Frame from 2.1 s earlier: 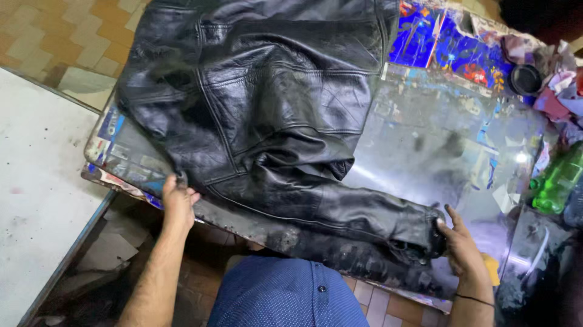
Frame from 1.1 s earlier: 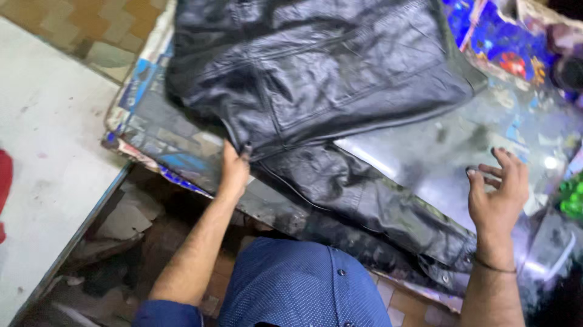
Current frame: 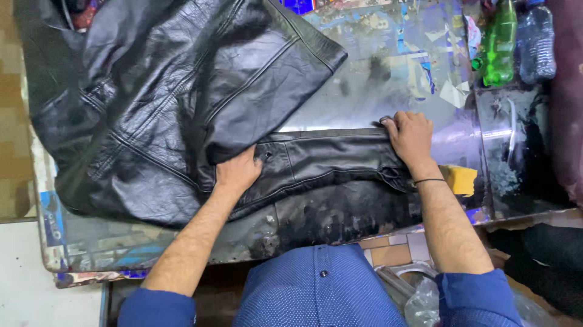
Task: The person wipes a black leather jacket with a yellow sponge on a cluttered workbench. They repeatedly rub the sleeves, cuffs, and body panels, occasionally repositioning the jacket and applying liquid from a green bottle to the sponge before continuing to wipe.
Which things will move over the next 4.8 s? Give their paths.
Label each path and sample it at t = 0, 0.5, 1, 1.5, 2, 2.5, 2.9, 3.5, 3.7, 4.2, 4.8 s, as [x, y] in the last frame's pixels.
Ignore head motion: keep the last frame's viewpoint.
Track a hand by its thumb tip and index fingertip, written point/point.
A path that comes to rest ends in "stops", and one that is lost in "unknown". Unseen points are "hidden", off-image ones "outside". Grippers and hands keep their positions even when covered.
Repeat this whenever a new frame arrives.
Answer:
black leather jacket: [182, 104] [195, 117] [198, 113] [213, 113] [246, 120] [243, 123] [236, 126] [201, 100] [192, 92] [182, 85] [178, 86]
yellow sponge: [460, 180] [460, 180] [460, 180] [460, 180] [538, 181] [523, 166] [519, 185] [509, 193] [479, 199] [397, 153] [363, 174]
left hand: [260, 160]/[254, 138] [328, 184]/[346, 157] [366, 191]/[376, 169] [379, 192]/[383, 182] [390, 201]/[408, 169] [393, 201]/[411, 169] [382, 196]/[403, 174] [326, 198]/[341, 172] [322, 197]/[340, 173] [331, 196]/[336, 155] [330, 198]/[336, 156]
right hand: [390, 120]/[399, 121] [406, 196]/[402, 186] [392, 192]/[395, 181] [425, 195]/[434, 184] [513, 188]/[531, 179] [516, 171]/[525, 163] [520, 189]/[513, 178] [495, 193]/[506, 182] [469, 203]/[472, 191] [390, 165]/[384, 154] [385, 184]/[375, 173]

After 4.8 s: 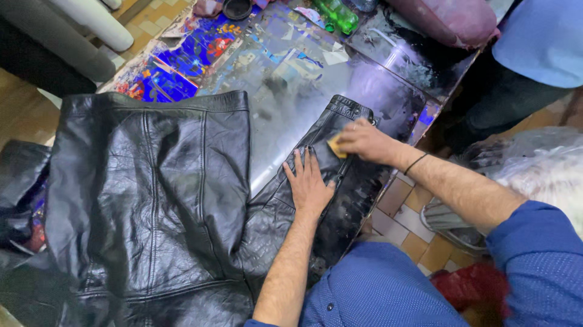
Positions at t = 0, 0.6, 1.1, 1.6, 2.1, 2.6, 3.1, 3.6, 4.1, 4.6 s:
black leather jacket: [159, 209] [157, 218] [162, 225] [170, 248] [171, 254] [172, 259] [181, 260] [192, 270] [194, 275] [197, 276]
yellow sponge: [337, 145] [327, 164] [308, 174] [319, 194] [292, 179] [282, 189] [313, 184] [332, 178] [299, 179] [289, 168]
left hand: [334, 183]/[310, 153] [317, 209]/[293, 182] [319, 208]/[292, 179] [308, 235]/[279, 208] [309, 234]/[277, 209] [310, 232]/[276, 211] [311, 231]/[280, 207] [316, 233]/[283, 209] stops
right hand: [358, 139]/[345, 139] [344, 161]/[329, 158] [328, 166]/[316, 165] [335, 192]/[325, 192] [300, 180]/[298, 182] [293, 182]/[288, 185] [329, 195]/[318, 195] [340, 192]/[329, 192] [311, 189]/[301, 194] [300, 175]/[289, 178]

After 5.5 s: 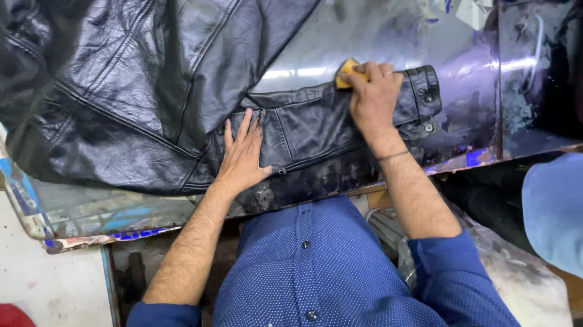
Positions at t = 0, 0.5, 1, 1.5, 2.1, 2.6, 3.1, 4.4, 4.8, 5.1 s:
black leather jacket: [141, 86] [143, 86] [208, 76] [204, 78] [201, 89] [165, 81] [126, 52] [101, 75] [98, 76] [92, 77]
yellow sponge: [347, 74] [363, 80] [542, 100] [533, 90] [556, 103] [493, 137] [302, 114] [245, 108] [181, 128] [206, 107]
left hand: [272, 170]/[259, 125] [271, 169]/[260, 127] [269, 165]/[267, 132] [268, 163]/[266, 131] [270, 160]/[268, 129] [269, 162]/[277, 133] [213, 122]/[218, 98] [176, 151]/[175, 127] [179, 153]/[170, 123] [179, 154]/[168, 123]
right hand: [345, 97]/[335, 95] [367, 93]/[355, 89] [535, 102]/[547, 92] [537, 85]/[543, 79] [559, 107]/[555, 97] [486, 149]/[489, 136] [304, 124]/[318, 109] [226, 123]/[220, 123] [207, 133]/[196, 128] [211, 127]/[202, 118]

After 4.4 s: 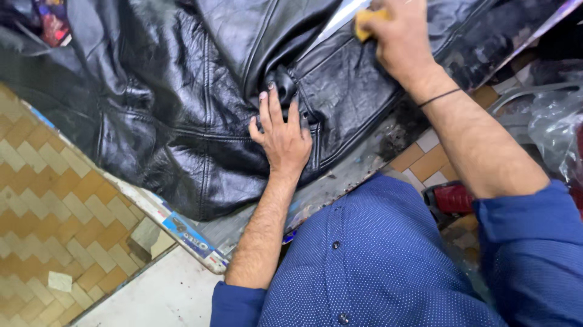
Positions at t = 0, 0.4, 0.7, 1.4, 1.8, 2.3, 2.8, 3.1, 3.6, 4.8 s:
black leather jacket: [214, 86] [212, 90] [208, 94] [217, 100] [214, 98] [215, 100] [216, 100] [215, 96] [216, 107] [217, 105]
yellow sponge: [368, 24] [302, 96] [315, 59] [415, 59] [397, 60] [339, 116] [310, 82] [304, 118] [315, 123] [311, 99]
left hand: [304, 124]/[294, 100] [307, 125]/[287, 99] [308, 125]/[286, 100] [318, 145]/[301, 116] [309, 133]/[292, 109] [305, 124]/[292, 94] [296, 117]/[288, 91] [294, 117]/[286, 91] [298, 154]/[291, 128] [299, 139]/[289, 114]
right hand: [351, 55]/[346, 59] [328, 85]/[317, 85] [328, 77]/[317, 73] [416, 83]/[398, 81] [419, 77]/[405, 68] [364, 120]/[348, 114] [325, 95]/[312, 93] [326, 116]/[310, 118] [328, 131]/[317, 129] [335, 108]/[319, 105]

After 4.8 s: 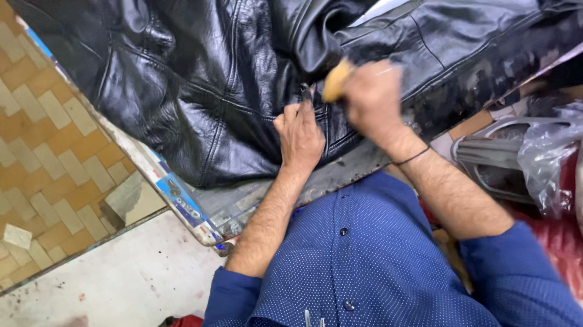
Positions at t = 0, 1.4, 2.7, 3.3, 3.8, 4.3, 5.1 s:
black leather jacket: [237, 68] [249, 23] outside outside [301, 16] [276, 64] [274, 74]
yellow sponge: [337, 81] [383, 100] outside stops
left hand: [314, 122]/[309, 93] [329, 144]/[308, 105] [321, 143]/[321, 116] [313, 126]/[310, 102] [236, 133]/[211, 124] unknown
right hand: [357, 96]/[342, 89] [394, 99]/[388, 98] outside outside outside outside outside

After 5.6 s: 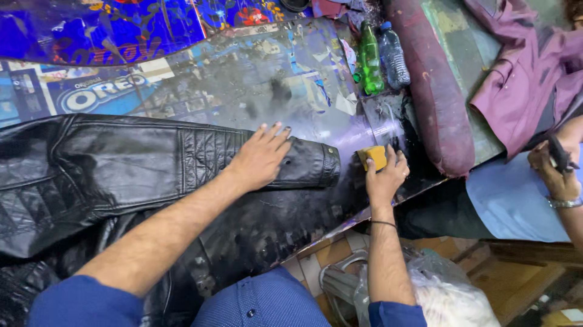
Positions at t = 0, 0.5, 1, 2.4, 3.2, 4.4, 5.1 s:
black leather jacket: [105, 200] [120, 195] [130, 199] [78, 209] [57, 223] [55, 217] [45, 221]
yellow sponge: [372, 158] [403, 94] [400, 119] [309, 153] [291, 139] [300, 186] [270, 176]
left hand: [274, 167]/[283, 144] [288, 186]/[298, 157] [289, 186]/[299, 159] [251, 184]/[263, 158] [239, 186]/[239, 152] [231, 191]/[232, 158] [228, 186]/[231, 158]
right hand: [371, 162]/[385, 149] [396, 94]/[403, 86] [401, 122]/[404, 113] [326, 160]/[324, 151] [297, 150]/[290, 144] [312, 190]/[304, 182] [276, 189]/[270, 187]

